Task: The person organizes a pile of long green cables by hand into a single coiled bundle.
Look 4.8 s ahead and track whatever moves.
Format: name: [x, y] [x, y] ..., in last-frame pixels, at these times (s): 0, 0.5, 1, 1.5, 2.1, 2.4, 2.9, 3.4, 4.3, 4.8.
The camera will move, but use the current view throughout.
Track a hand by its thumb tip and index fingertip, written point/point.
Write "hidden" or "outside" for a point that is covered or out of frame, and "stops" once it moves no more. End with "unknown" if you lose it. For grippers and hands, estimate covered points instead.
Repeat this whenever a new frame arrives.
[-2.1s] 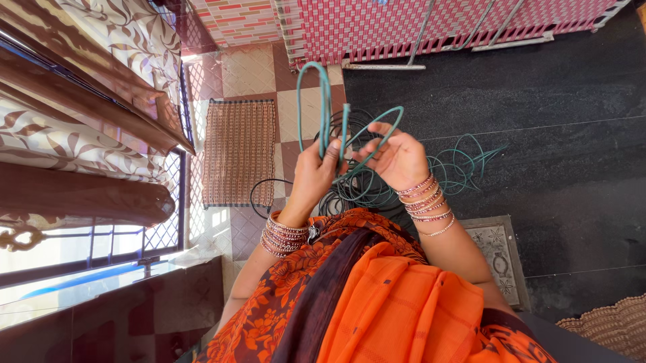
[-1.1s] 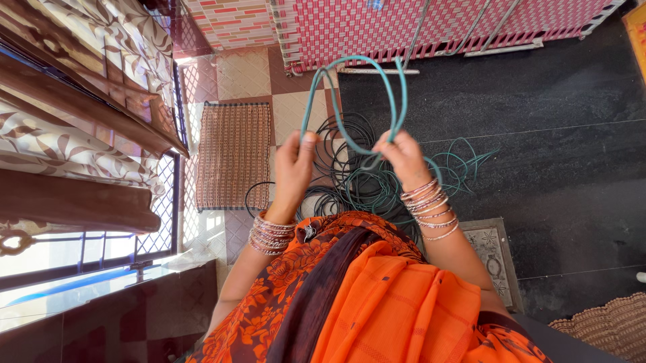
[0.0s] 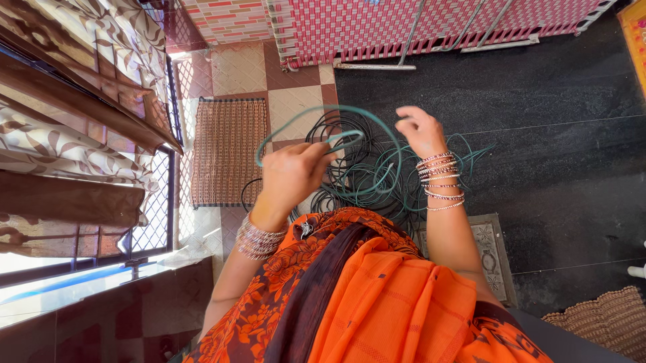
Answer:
long green cable: [348, 151] [397, 153] [436, 156] [392, 142] [367, 152] [358, 142] [323, 120] [332, 140] [316, 127] [327, 127]
left hand: [333, 155]/[324, 150] [357, 142]/[337, 107] [357, 175]/[361, 175] [353, 144]/[360, 144] [333, 144]/[340, 157] [316, 128]/[329, 143] [346, 130]/[339, 127] [355, 153]/[342, 157] [346, 124]/[341, 130] [362, 149]/[351, 144]
right hand: [397, 122]/[396, 110] [424, 91]/[404, 85] outside/[545, 23] [430, 77]/[423, 80] [390, 108]/[394, 120] [379, 114]/[381, 100] [345, 181]/[344, 176] [369, 155]/[379, 149] [368, 174]/[371, 168] [364, 173]/[371, 168]

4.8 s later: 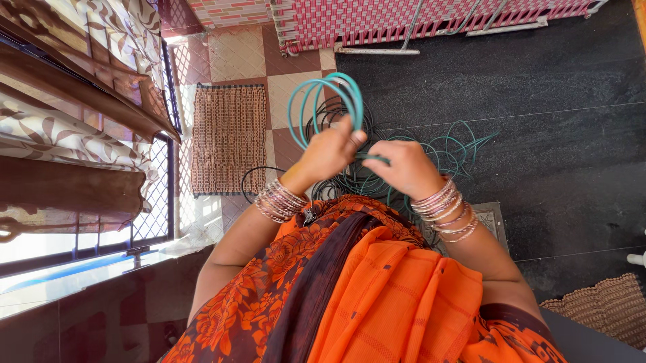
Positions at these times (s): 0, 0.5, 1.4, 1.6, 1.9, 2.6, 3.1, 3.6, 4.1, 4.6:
long green cable: [328, 116] [369, 149] [334, 126] [353, 143] [362, 147] [283, 106] [325, 108] [354, 150] [342, 143] [174, 86]
left hand: [364, 139]/[352, 134] [347, 154]/[355, 169] [369, 146]/[359, 142] [373, 161]/[360, 165] [326, 126]/[334, 144] [321, 116]/[307, 115] [360, 143]/[353, 136] [352, 171]/[354, 177] [275, 123]/[292, 120] [186, 68]/[192, 60]
right hand: [366, 164]/[373, 159] [427, 111]/[421, 117] [374, 157]/[391, 153] [374, 153]/[388, 142] [390, 109]/[390, 106] [393, 162]/[391, 160] [358, 191]/[360, 189] [391, 172]/[395, 152] [369, 133]/[371, 137] [343, 184]/[345, 174]

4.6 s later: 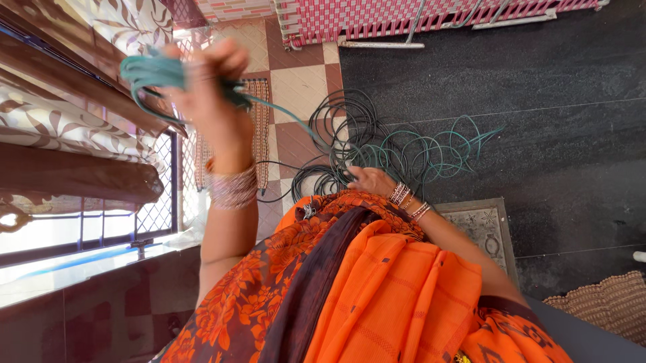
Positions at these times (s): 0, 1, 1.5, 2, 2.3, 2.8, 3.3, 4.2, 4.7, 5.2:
long green cable: [177, 81] [327, 129] [295, 110] [354, 144] [354, 145] [187, 85] [336, 134] [251, 109] [266, 118] [337, 147]
left hand: [189, 62]/[195, 54] [284, 144]/[302, 142] [347, 131]/[337, 120] [372, 163]/[363, 171] [320, 111]/[326, 111] [58, 86]/[77, 93] [365, 159]/[355, 154] [147, 92]/[165, 84] [326, 127]/[306, 136] [352, 177]/[356, 162]
right hand: [345, 180]/[347, 170] [377, 125]/[379, 121] [357, 187]/[364, 186] [381, 152]/[393, 136] [369, 143]/[367, 147] [356, 188]/[358, 183] [376, 169]/[379, 160] [347, 185]/[352, 183] [366, 181]/[370, 176] [366, 110]/[370, 106]

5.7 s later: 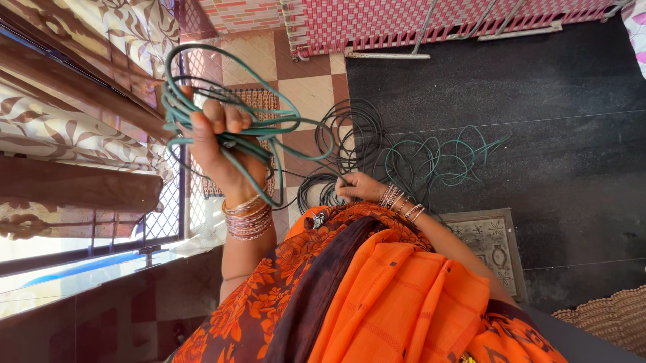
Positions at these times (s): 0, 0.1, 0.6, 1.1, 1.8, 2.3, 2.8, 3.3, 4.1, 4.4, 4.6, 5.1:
long green cable: [230, 121] [227, 126] [271, 135] [107, 115] [343, 172] [179, 119] [290, 134] [331, 150] [151, 117] [107, 68] [199, 72] [344, 145]
left hand: [195, 118]/[192, 88] [229, 122]/[211, 93] [340, 146]/[310, 117] [221, 101]/[155, 79] [354, 223]/[363, 190] [79, 117]/[98, 93] [343, 156]/[326, 135] [365, 172]/[363, 150] [65, 86]/[82, 76] [38, 9]/outside [258, 50]/[227, 37] [361, 134]/[369, 121]
right hand: [340, 189]/[342, 193] [336, 196]/[337, 198] [348, 198]/[346, 194] [379, 189]/[387, 197] [458, 70]/[461, 68] [356, 190]/[357, 196] [368, 171]/[370, 166] [367, 157]/[370, 156] [359, 178]/[360, 177] [378, 184]/[377, 177] [372, 199]/[367, 191] [385, 109]/[390, 108]

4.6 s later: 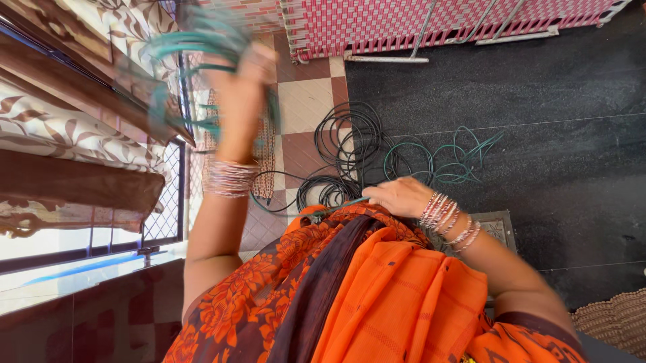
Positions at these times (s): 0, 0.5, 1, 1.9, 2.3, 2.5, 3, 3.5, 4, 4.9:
long green cable: [202, 71] [346, 146] [332, 133] [277, 98] [342, 153] [337, 152] [298, 144] [172, 108] [316, 147] [289, 138]
left hand: [261, 50]/[231, 36] [363, 135]/[371, 122] [324, 88]/[329, 92] [328, 104]/[308, 84] [368, 159]/[366, 142] [362, 160]/[355, 136] [270, 110]/[272, 106] [137, 75]/[147, 70] [352, 154]/[342, 130] [274, 115]/[270, 112]
right hand: [373, 200]/[368, 192] [387, 110]/[392, 109] [380, 98]/[381, 103] [376, 198]/[379, 190] [373, 149]/[389, 138] [373, 138]/[382, 127] [369, 156]/[375, 162] [366, 191]/[362, 179] [358, 166]/[362, 146] [366, 163]/[366, 162]

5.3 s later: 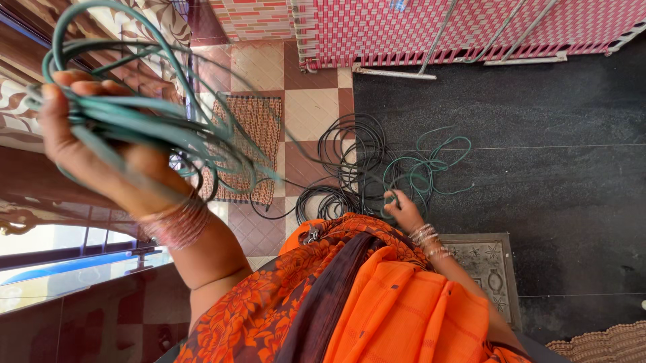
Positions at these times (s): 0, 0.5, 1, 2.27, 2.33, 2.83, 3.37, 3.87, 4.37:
long green cable: [146, 116] [320, 151] [342, 168] [185, 150] [222, 149] [234, 151] [252, 161] [251, 165] [230, 175]
left hand: [46, 89]/[67, 97] [353, 158]/[338, 129] [360, 176]/[354, 145] [235, 130]/[176, 117] [261, 136]/[210, 115] [255, 139]/[209, 119] [275, 160]/[236, 140] [263, 161]/[254, 156] [243, 172]/[212, 150]
right hand: [383, 203]/[382, 197] [384, 188]/[387, 184] [387, 148]/[394, 139] [365, 202]/[357, 200] [369, 192]/[361, 189] [485, 91]/[487, 100] [595, 80]/[573, 87] [512, 72]/[508, 66] [570, 52]/[557, 68]

